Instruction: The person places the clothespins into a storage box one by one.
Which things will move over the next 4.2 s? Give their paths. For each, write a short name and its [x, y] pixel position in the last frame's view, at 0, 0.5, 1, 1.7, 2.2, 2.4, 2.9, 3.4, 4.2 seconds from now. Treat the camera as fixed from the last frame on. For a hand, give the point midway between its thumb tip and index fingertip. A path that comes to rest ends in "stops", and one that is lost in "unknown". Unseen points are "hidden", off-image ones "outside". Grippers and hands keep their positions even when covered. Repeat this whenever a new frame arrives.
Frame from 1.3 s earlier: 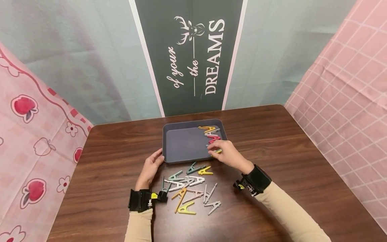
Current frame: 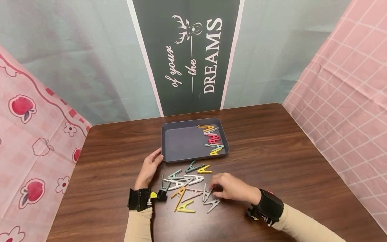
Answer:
gray clothespin: [213, 204] [213, 204] [212, 205] [211, 195] [211, 182] [211, 178] [210, 169] [208, 162] [205, 149]
right hand: [216, 195] [218, 206] [215, 209] [213, 198] [213, 184] [213, 180] [213, 172] [211, 165] [209, 151]

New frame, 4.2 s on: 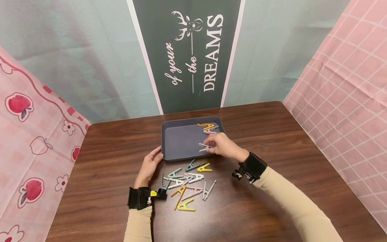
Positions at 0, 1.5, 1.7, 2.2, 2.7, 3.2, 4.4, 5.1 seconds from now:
right hand: [209, 149] [208, 153] [207, 153] [208, 150] [213, 159] [216, 169] [210, 171] [214, 172]

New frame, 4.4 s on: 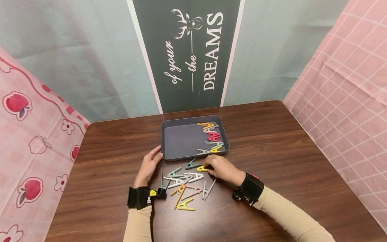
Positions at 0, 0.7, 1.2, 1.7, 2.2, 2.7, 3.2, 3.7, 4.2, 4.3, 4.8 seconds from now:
yellow clothespin: [203, 168] [207, 169] [205, 158] [203, 149] [201, 144] stops
right hand: [210, 170] [214, 172] [213, 162] [211, 152] [209, 146] [208, 145] [208, 145] [209, 146] [209, 146] [209, 147] [210, 155]

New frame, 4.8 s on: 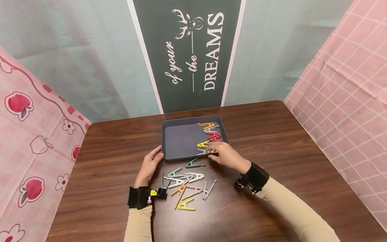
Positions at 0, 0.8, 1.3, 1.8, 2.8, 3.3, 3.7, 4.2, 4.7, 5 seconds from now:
off-white clothespin: [207, 190] [207, 190] [207, 190] [207, 191] [208, 192] [209, 191] [208, 188] [207, 183] [205, 176] [204, 172]
right hand: [211, 155] [211, 173] [211, 182] [211, 189] [214, 192] [215, 191] [215, 189] [215, 184] [213, 177] [212, 173]

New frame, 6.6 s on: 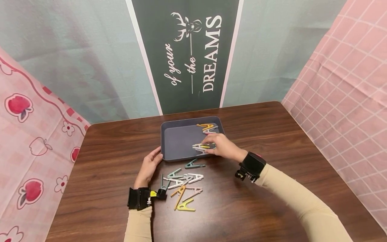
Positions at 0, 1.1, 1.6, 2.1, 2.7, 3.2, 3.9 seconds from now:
off-white clothespin: [199, 147] [198, 138] stops
right hand: [207, 149] [206, 139] [204, 138] [204, 138] [204, 139] [206, 135] [222, 129]

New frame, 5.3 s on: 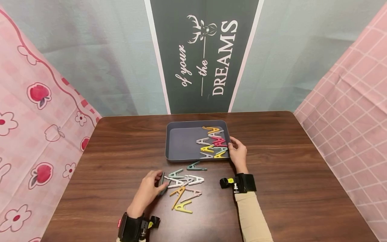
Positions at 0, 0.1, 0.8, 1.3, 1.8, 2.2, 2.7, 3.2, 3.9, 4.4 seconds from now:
dark teal clothespin: [162, 182] [162, 182] [163, 182] [159, 180] [162, 168] [168, 161] [173, 153] [178, 149] [182, 154] [181, 154]
left hand: [168, 180] [169, 182] [167, 185] [162, 183] [166, 169] [172, 163] [178, 153] [182, 151] [183, 156] [182, 156]

